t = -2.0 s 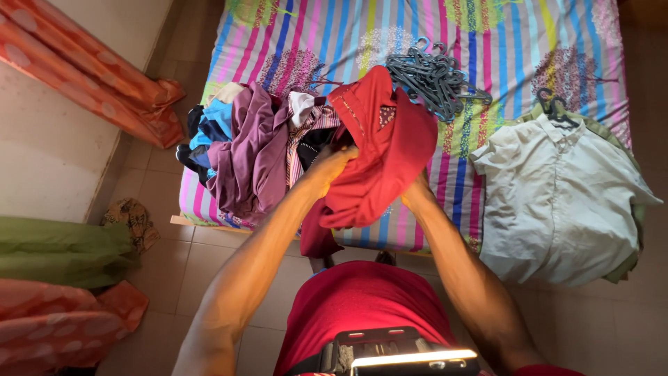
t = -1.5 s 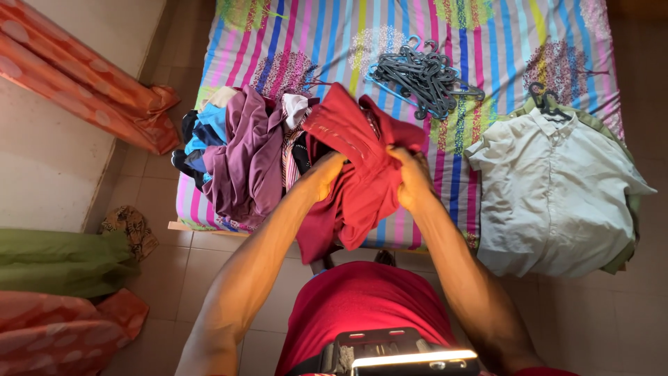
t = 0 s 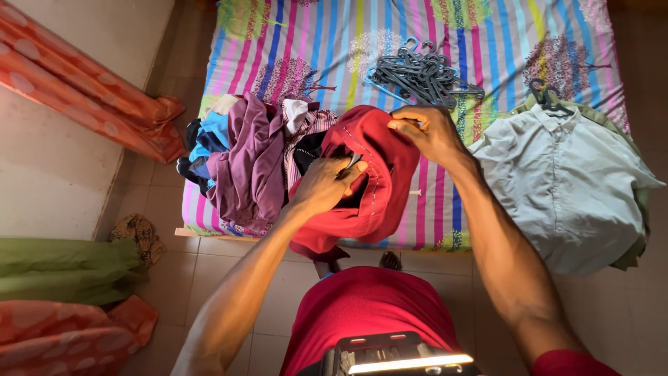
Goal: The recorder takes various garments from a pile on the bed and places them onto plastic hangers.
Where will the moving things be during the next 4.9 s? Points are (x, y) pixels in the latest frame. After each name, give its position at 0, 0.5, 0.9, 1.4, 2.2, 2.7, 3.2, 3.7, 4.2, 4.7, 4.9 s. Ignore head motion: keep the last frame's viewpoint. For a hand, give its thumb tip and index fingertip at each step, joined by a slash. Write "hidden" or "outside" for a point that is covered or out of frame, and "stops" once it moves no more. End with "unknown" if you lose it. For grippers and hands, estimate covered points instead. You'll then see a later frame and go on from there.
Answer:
red long-sleeved shirt: (374, 188) (379, 165) (339, 189) (345, 183) (363, 184) (385, 172) (408, 118) (436, 121) (430, 138) (373, 146) (362, 139)
gray plastic hanger: (352, 163) (337, 139) (325, 120) (342, 120) (370, 122) (387, 106) outside outside (432, 35) (399, 41) (383, 55)
left hand: (364, 168)/(349, 179) (351, 152)/(332, 175) (331, 132)/(325, 155) (342, 132)/(318, 142) (335, 117)/(322, 126) (372, 148)/(358, 154) (310, 68)/(292, 55) (369, 164)/(374, 157) (399, 66)/(340, 17) (404, 41)/(365, 50) (377, 61)/(359, 55)
right hand: (396, 125)/(394, 119) (478, 67)/(474, 69) (442, 141)/(441, 125) (369, 118)/(368, 107) (415, 138)/(415, 135) (419, 112)/(418, 112) (557, 20)/(547, 26) (533, 12)/(534, 6) (485, 48)/(488, 57) (413, 107)/(448, 94) (495, 73)/(500, 63)

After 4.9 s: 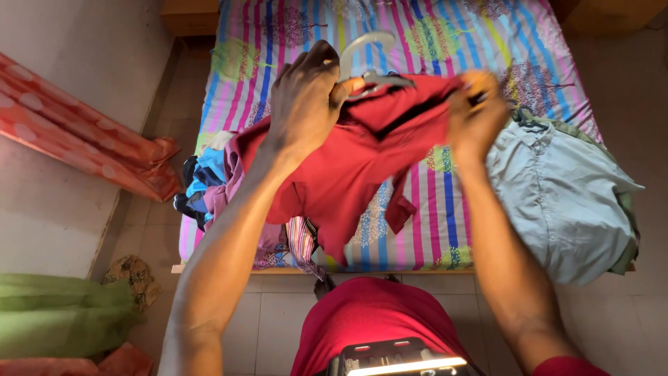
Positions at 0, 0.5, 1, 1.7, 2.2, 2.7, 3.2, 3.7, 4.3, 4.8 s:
red long-sleeved shirt: (350, 157) (361, 169) (360, 168) (361, 167) (368, 173) (370, 174) (369, 170) stops
gray plastic hanger: (360, 80) (360, 76) (374, 93) (371, 83) (381, 86) (379, 85) (378, 74) (354, 79) (349, 87) (350, 77)
left hand: (356, 85)/(340, 83) (363, 75)/(343, 80) (370, 95)/(354, 95) (325, 85)/(324, 65) (352, 85)/(345, 79) (376, 84)/(363, 77) (370, 73)/(365, 68) (345, 72)/(345, 67) (345, 79)/(338, 75) (348, 67)/(333, 65)
right hand: (461, 91)/(463, 83) (402, 101)/(416, 81) (423, 92)/(420, 69) (436, 91)/(439, 75) (441, 105)/(440, 91) (443, 102)/(446, 84) (434, 135)/(445, 108) (464, 121)/(457, 99) (437, 140)/(426, 125) (490, 90)/(486, 80)

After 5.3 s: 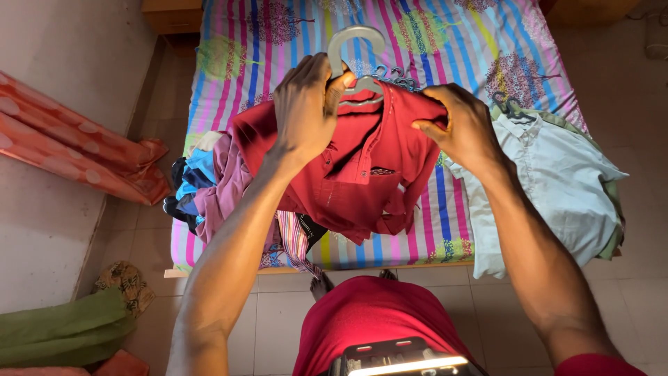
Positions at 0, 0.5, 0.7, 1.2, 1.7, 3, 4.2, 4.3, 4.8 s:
red long-sleeved shirt: (355, 172) (354, 172) (355, 169) (354, 175) (367, 175) (390, 149) (411, 148) (414, 150) (387, 154)
gray plastic hanger: (352, 87) (335, 75) (339, 82) (350, 87) (363, 93) (479, 44) (466, 54) (448, 60) (388, 68)
left hand: (352, 77)/(326, 84) (333, 60)/(319, 60) (336, 67)/(321, 69) (348, 73)/(334, 75) (359, 84)/(337, 90) (313, 121)/(276, 125) (339, 89)/(320, 68) (377, 103)/(353, 73) (358, 82)/(331, 86)
right hand: (418, 124)/(428, 92) (452, 108)/(456, 118) (487, 80)/(487, 97) (424, 112)/(431, 92) (449, 87)/(442, 76) (495, 50)/(492, 22) (484, 54)/(479, 23) (465, 61)/(457, 31) (458, 112)/(479, 64)

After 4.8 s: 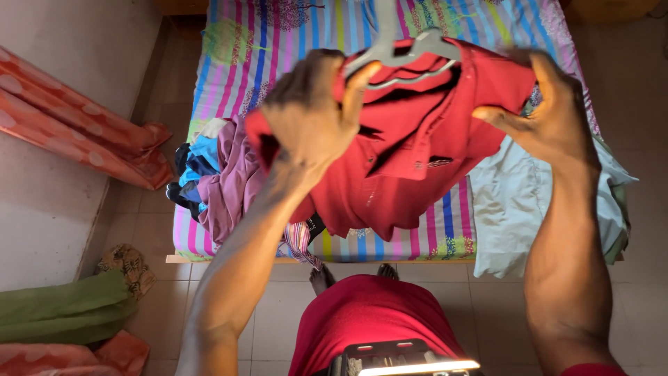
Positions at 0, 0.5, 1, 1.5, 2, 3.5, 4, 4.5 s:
red long-sleeved shirt: (397, 151) (394, 155) (336, 173) (295, 188) (279, 173) (264, 162) stops
gray plastic hanger: (401, 54) (369, 48) (292, 59) (256, 133) stops
left hand: (370, 72)/(340, 75) (332, 56)/(300, 59) (240, 59)/(199, 93) (238, 133)/(223, 139) (251, 144)/(248, 139) (259, 147)/(258, 142) (256, 151)/(258, 140) (252, 150)/(253, 141)
right hand: (475, 108)/(502, 57) (506, 111)/(512, 82) (455, 114)/(461, 84) (319, 135)/(321, 134) (291, 129)/(282, 119) (266, 141)/(263, 135) (265, 142)/(262, 136) (262, 139)/(258, 132)

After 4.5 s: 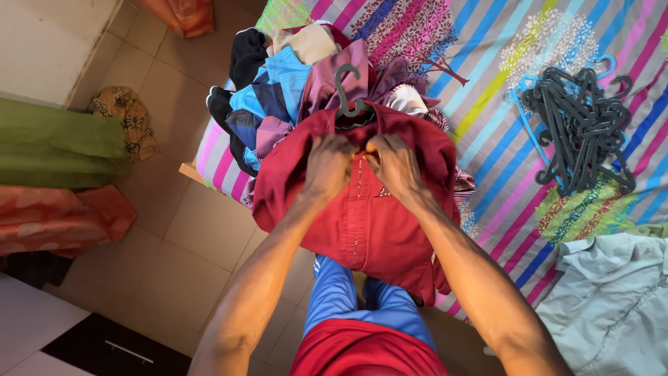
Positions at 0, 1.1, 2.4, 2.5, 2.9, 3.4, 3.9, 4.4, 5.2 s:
red long-sleeved shirt: (358, 201) (372, 283) outside outside outside outside outside outside outside
gray plastic hanger: (352, 111) (391, 197) outside outside outside outside outside outside outside
left hand: (348, 162)/(355, 150) (361, 217)/(364, 211) unknown
right hand: (370, 156)/(373, 147) (431, 224)/(449, 202) outside outside outside outside outside outside outside

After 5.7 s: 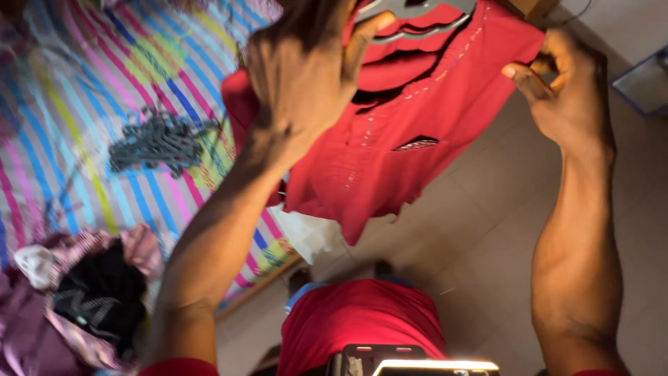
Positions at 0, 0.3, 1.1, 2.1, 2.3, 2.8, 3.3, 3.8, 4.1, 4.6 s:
red long-sleeved shirt: (381, 131) (376, 140) (373, 253) (340, 180) (323, 160) (320, 163) (311, 160) (307, 163) (305, 161) (312, 164)
gray plastic hanger: (409, 10) (351, 41) (327, 185) (319, 141) (293, 108) (271, 98) (271, 98) (271, 98) (271, 103) (279, 107)
left hand: (380, 21)/outside (337, 70)/(298, 57) (329, 229)/(287, 234) (287, 174)/(277, 171) (271, 134)/(261, 130) (288, 179)/(281, 177) (257, 154)/(250, 152) (239, 144)/(237, 148) (232, 134)/(227, 138) (246, 182)/(244, 190)
right hand: (507, 73)/(521, 48) (556, 34)/(556, 29) (437, 170)/(451, 175) (378, 128)/(388, 129) (342, 93)/(345, 92) (351, 157)/(352, 141) (319, 103)/(318, 90) (322, 97)/(323, 95) (324, 90)/(327, 90) (377, 142)/(382, 137)

